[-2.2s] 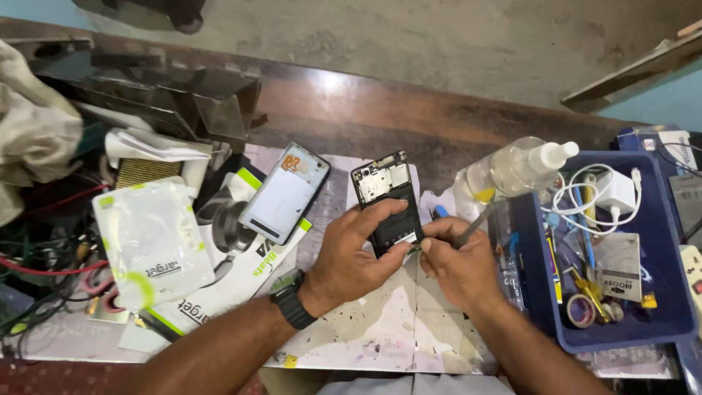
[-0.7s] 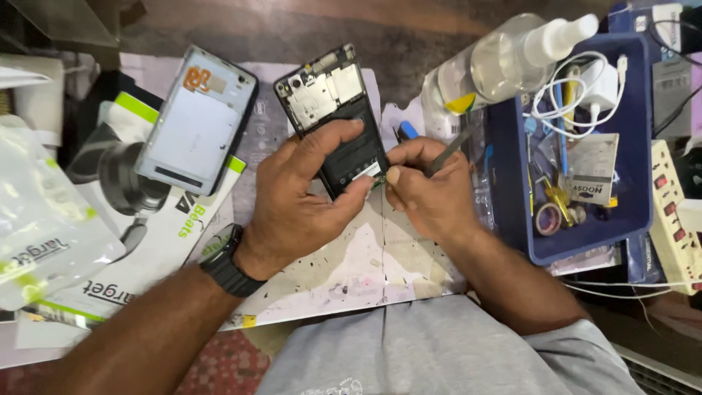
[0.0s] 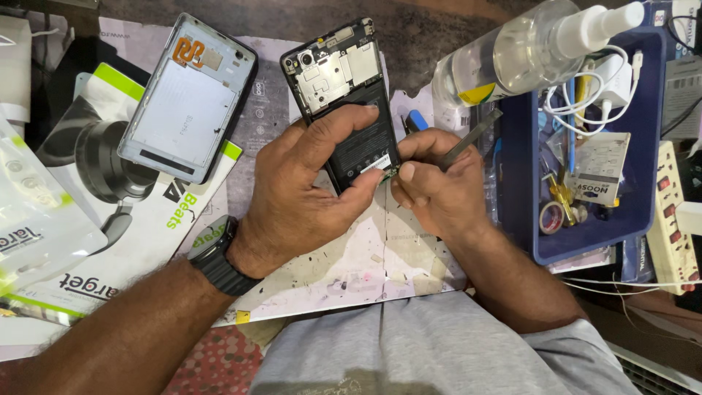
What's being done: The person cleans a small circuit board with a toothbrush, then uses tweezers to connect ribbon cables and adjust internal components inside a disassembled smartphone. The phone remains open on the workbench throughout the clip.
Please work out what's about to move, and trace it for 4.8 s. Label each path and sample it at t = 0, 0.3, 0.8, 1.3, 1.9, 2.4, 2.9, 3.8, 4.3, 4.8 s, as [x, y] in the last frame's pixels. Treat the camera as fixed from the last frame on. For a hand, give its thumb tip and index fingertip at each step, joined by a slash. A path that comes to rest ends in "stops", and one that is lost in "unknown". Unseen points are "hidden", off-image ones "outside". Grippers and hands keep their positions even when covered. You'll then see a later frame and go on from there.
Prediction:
left hand: [376, 175]/[368, 112] [374, 176]/[369, 113] [375, 175]/[368, 110] [377, 175]/[369, 111] [378, 175]/[370, 110] [379, 175]/[373, 110] [380, 177]/[374, 112] [379, 173]/[373, 106] [380, 172]/[374, 106] [375, 170]/[364, 91]

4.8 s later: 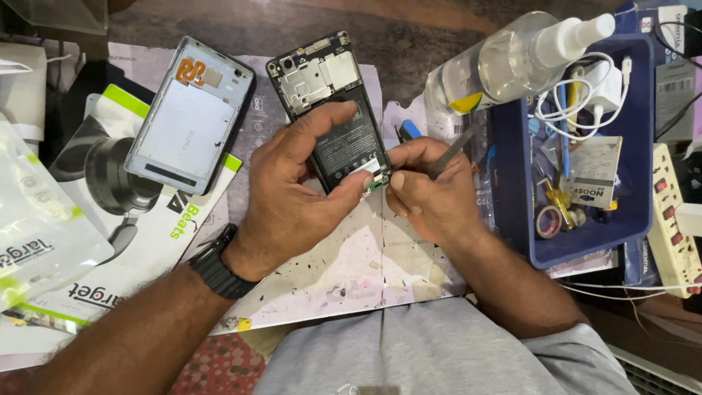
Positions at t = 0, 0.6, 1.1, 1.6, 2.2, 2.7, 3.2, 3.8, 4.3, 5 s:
opened black smartphone: [329, 115] [306, 97] [308, 97] [312, 101] [315, 102] [316, 103] [331, 116] [331, 121] stops
metal tweezers: [446, 157] [476, 181] [469, 169] [467, 165] [462, 162] [472, 165] [453, 155] [443, 155] stops
left hand: [364, 177]/[348, 105] [337, 153]/[321, 92] [350, 161]/[330, 101] [352, 164]/[333, 103] [353, 166]/[335, 104] [353, 166]/[337, 106] [362, 179]/[354, 120] [362, 183]/[357, 124] [363, 184]/[358, 126] [364, 185]/[360, 130]
right hand: [399, 173]/[394, 162] [478, 184]/[455, 169] [446, 168]/[449, 154] [440, 167]/[446, 154] [439, 161]/[439, 155] [451, 163]/[453, 154] [414, 161]/[398, 163] [398, 174]/[392, 172] stops

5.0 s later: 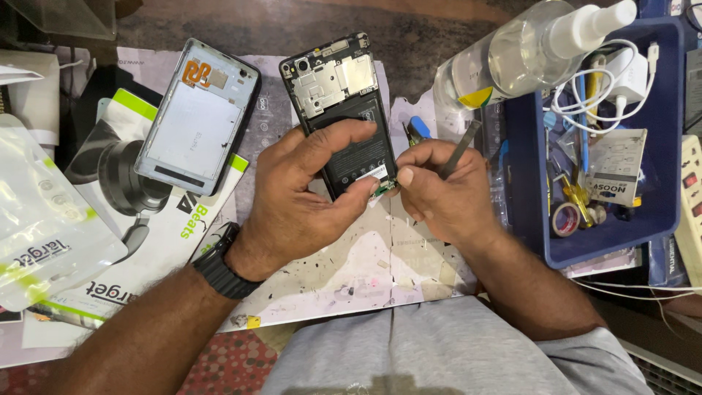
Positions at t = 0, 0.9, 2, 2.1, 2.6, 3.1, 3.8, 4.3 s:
opened black smartphone: [338, 118] [335, 120] [334, 118] [334, 118] [335, 121] [340, 112] [349, 235] [353, 229]
metal tweezers: [456, 154] [454, 158] [458, 156] [459, 156] [453, 153] [447, 158] [439, 189] [430, 215]
left hand: [371, 184]/[366, 127] [368, 182]/[363, 126] [369, 180]/[361, 120] [369, 181]/[362, 121] [371, 184]/[363, 125] [387, 187]/[363, 114] [363, 197]/[374, 179] [364, 203]/[371, 197]
right hand: [406, 171]/[400, 169] [402, 172]/[396, 169] [404, 176]/[399, 167] [404, 175]/[398, 169] [403, 175]/[399, 170] [392, 187]/[393, 176] [394, 220]/[384, 209] [386, 230]/[384, 220]

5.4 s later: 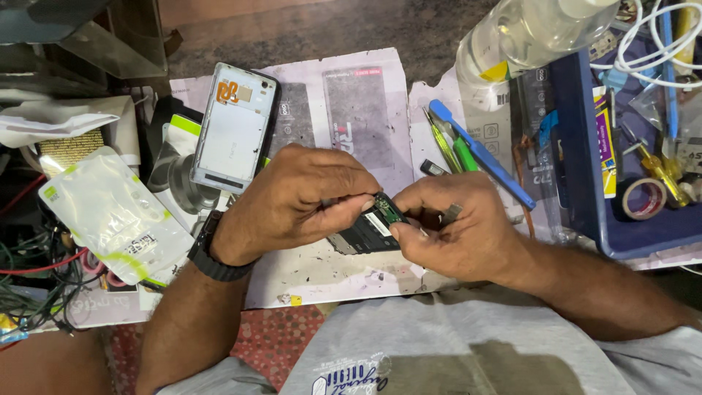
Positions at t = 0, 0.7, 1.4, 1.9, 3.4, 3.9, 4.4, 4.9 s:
opened black smartphone: [367, 226] [366, 228] [368, 228] [368, 233] [369, 161] [349, 131] [349, 123] [350, 118]
metal tweezers: [449, 216] [444, 215] [447, 208] [450, 206] [516, 142] [489, 151] [482, 137] [481, 135]
left hand: [369, 207]/[376, 195] [368, 205]/[374, 196] [369, 200]/[374, 193] [373, 199]/[379, 193] [214, 135]/[278, 80] [346, 155]/[325, 92] [355, 152]/[326, 84] [356, 148]/[327, 84]
right hand: [397, 231]/[393, 220] [396, 230]/[392, 220] [399, 224]/[395, 217] [402, 222]/[399, 216] [453, 159]/[449, 156] [430, 179]/[414, 172] [433, 166]/[420, 167] [434, 159]/[420, 164]

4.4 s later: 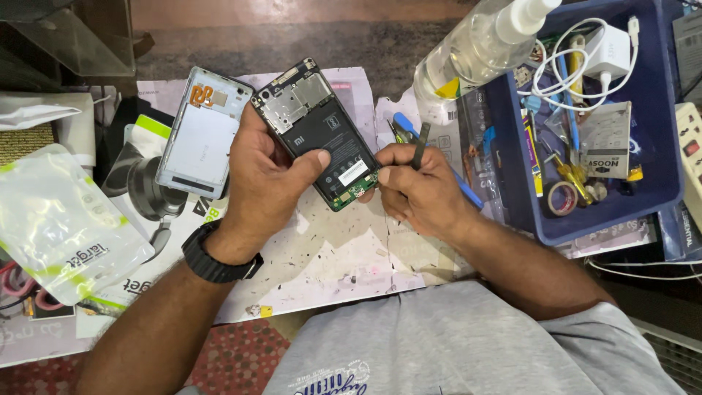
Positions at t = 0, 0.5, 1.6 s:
opened black smartphone: [317, 135] [318, 131] [334, 127]
left hand: [324, 154]/[301, 100] [325, 151]/[303, 100] [335, 159]/[309, 79]
right hand: [385, 174]/[374, 175] [385, 169]/[374, 173] [371, 181]/[364, 168]

